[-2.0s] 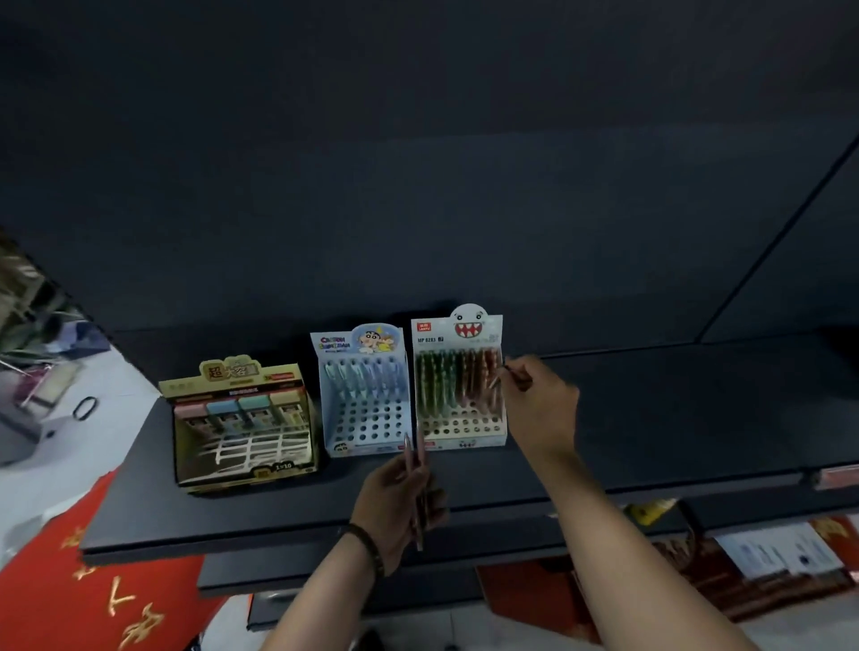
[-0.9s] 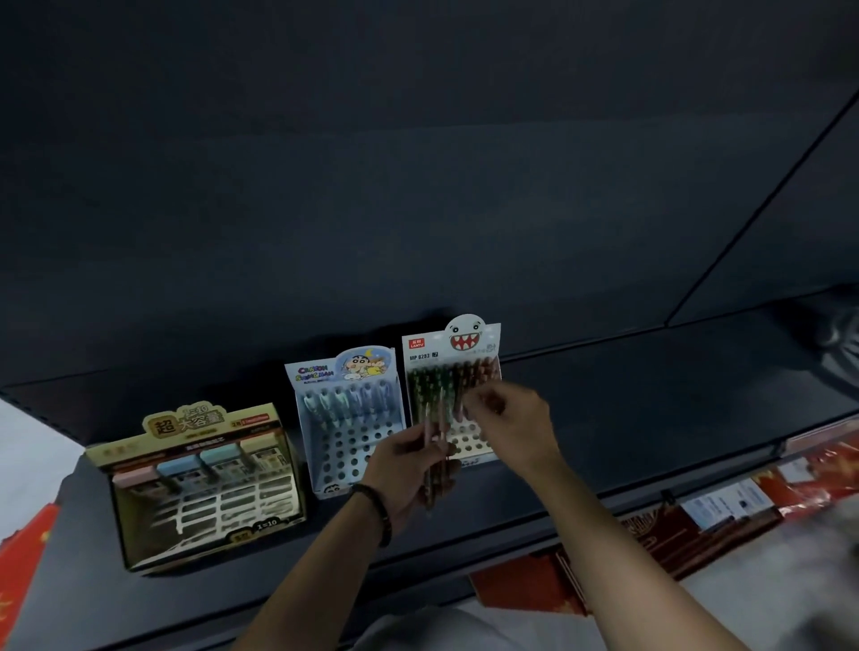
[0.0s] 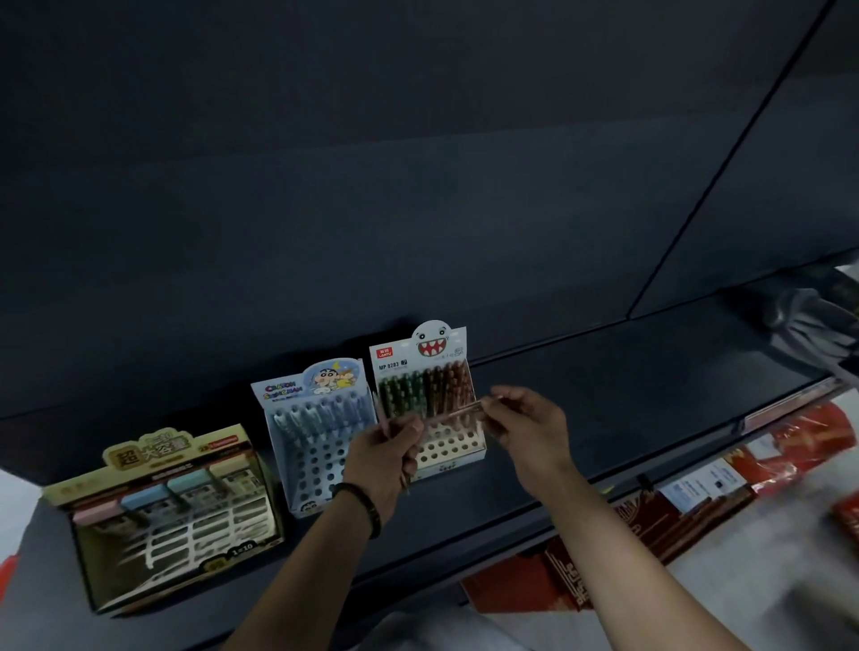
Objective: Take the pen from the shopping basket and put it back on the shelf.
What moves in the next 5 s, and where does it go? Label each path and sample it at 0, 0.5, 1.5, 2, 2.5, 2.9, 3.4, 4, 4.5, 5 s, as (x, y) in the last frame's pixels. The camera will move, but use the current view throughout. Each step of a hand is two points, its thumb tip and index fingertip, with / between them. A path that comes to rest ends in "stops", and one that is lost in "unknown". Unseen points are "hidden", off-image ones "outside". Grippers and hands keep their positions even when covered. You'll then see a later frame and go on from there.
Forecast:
pink pen: (396, 450) (393, 470) (421, 412) (463, 393) (452, 408) hidden hidden hidden hidden hidden
left hand: (415, 430)/(420, 430) (393, 445)/(399, 456) (393, 415)/(396, 415) (425, 463)/(427, 436) (447, 498)/(440, 454) (431, 475)/(439, 464) (567, 577)/(558, 582) outside outside outside
right hand: (486, 404)/(488, 397) (466, 396)/(467, 395) (446, 415)/(449, 410) (481, 378)/(481, 362) (459, 404)/(458, 395) (463, 406)/(459, 396) (623, 600)/(620, 594) outside unknown

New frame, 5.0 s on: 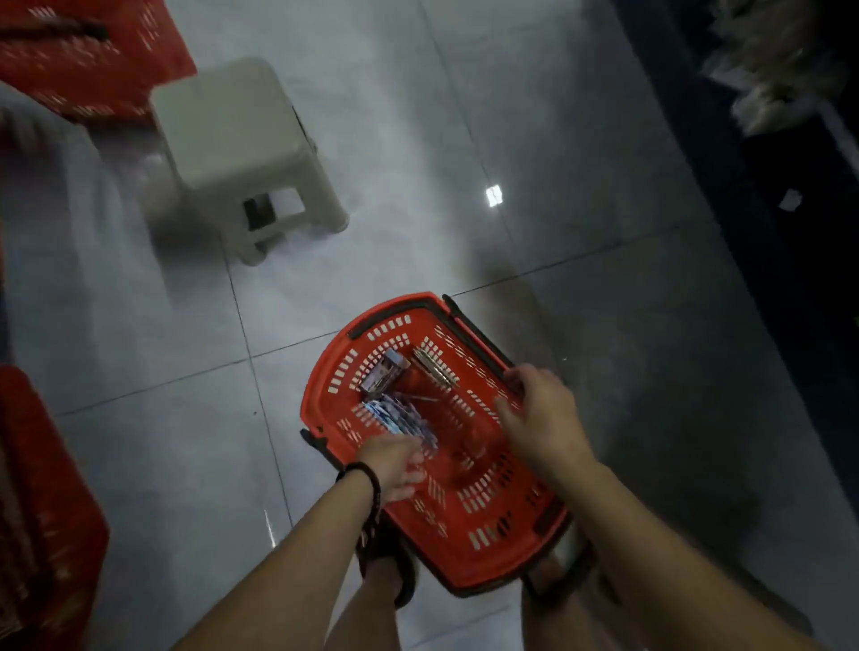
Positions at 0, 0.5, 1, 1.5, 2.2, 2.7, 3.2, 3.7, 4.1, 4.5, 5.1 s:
teal pen: hidden hidden hidden hidden (407, 383) outside hidden hidden hidden hidden hidden
light green pen: hidden hidden hidden hidden (405, 400) outside hidden hidden hidden hidden hidden
light green pen: hidden hidden hidden hidden (399, 409) outside hidden hidden hidden hidden hidden
light green pen: hidden hidden hidden hidden (391, 414) outside hidden hidden hidden hidden hidden
left hand: (421, 441)/(422, 446) (438, 372)/(431, 377) (434, 365)/(436, 376) (440, 378)/(441, 384) (418, 410)/(425, 396) outside unknown
right hand: (495, 401)/(505, 384) (458, 352)/(471, 347) (457, 350)/(467, 346) (455, 351)/(464, 345) (408, 389)/(403, 388) outside unknown

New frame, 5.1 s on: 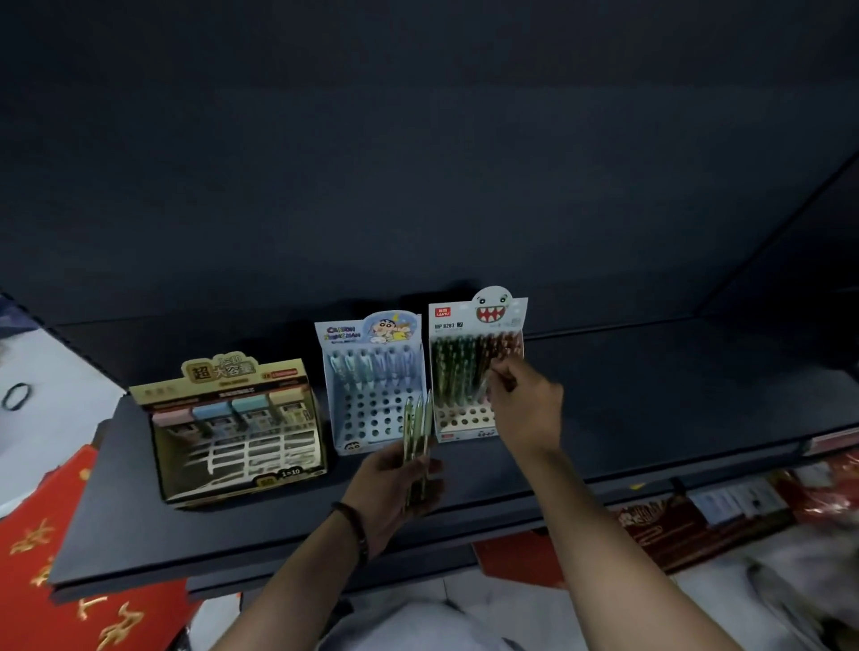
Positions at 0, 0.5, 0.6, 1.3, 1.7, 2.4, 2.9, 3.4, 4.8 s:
light green pen: (427, 443) (424, 422) (432, 418) (455, 415) (466, 397) (457, 388) (446, 387) hidden hidden
light green pen: (416, 450) (413, 428) (420, 424) (395, 397) (406, 402) (386, 408) (401, 399) (433, 401) (468, 377)
light green pen: (408, 452) (402, 432) (409, 427) (388, 399) (399, 404) (380, 412) (384, 404) (417, 412) (412, 411)
left hand: (424, 461)/(435, 449) (424, 440)/(433, 435) (429, 433)/(439, 431) (422, 406)/(419, 422) (427, 426)/(433, 427) (393, 424)/(389, 432) (401, 422)/(390, 433) (436, 422)/(444, 424) (404, 429)/(418, 430)
right hand: (497, 373)/(492, 377) (482, 369)/(477, 364) (460, 385)/(457, 396) (466, 421)/(468, 409) (485, 382)/(489, 382) (469, 377)/(473, 360) (453, 384)/(445, 375) (431, 401)/(430, 409) (471, 372)/(474, 365)

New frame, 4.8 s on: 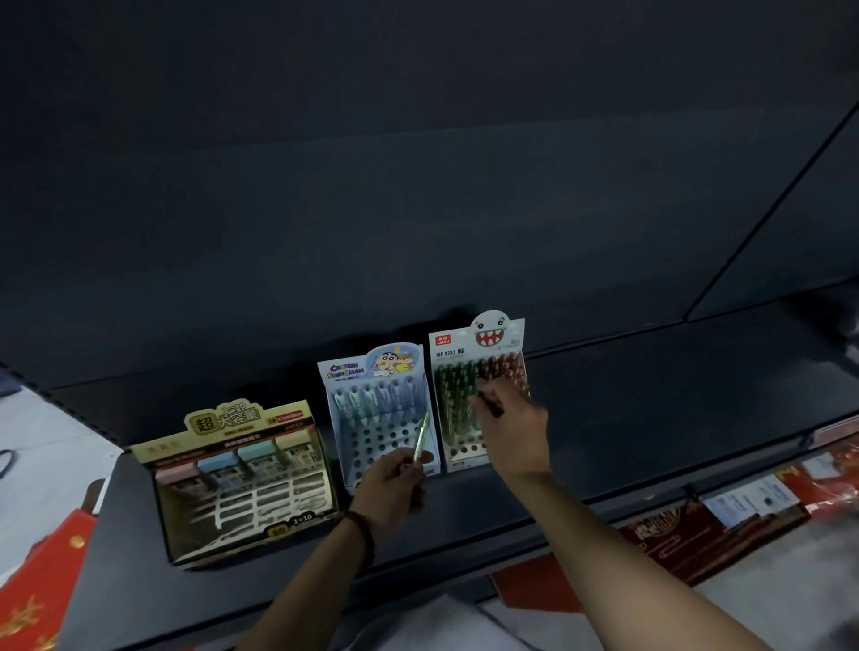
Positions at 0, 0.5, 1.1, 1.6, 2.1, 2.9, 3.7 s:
light green pen: (420, 447) (420, 457) (468, 419) (461, 415) (457, 428) hidden hidden
left hand: (414, 466)/(428, 466) (425, 471)/(428, 463) (446, 474)/(437, 451) (450, 508)/(434, 461) (445, 504)/(439, 470) outside outside
right hand: (475, 400)/(478, 393) (468, 405)/(465, 396) (483, 407)/(483, 383) (466, 409)/(462, 391) (460, 428)/(454, 413) outside unknown

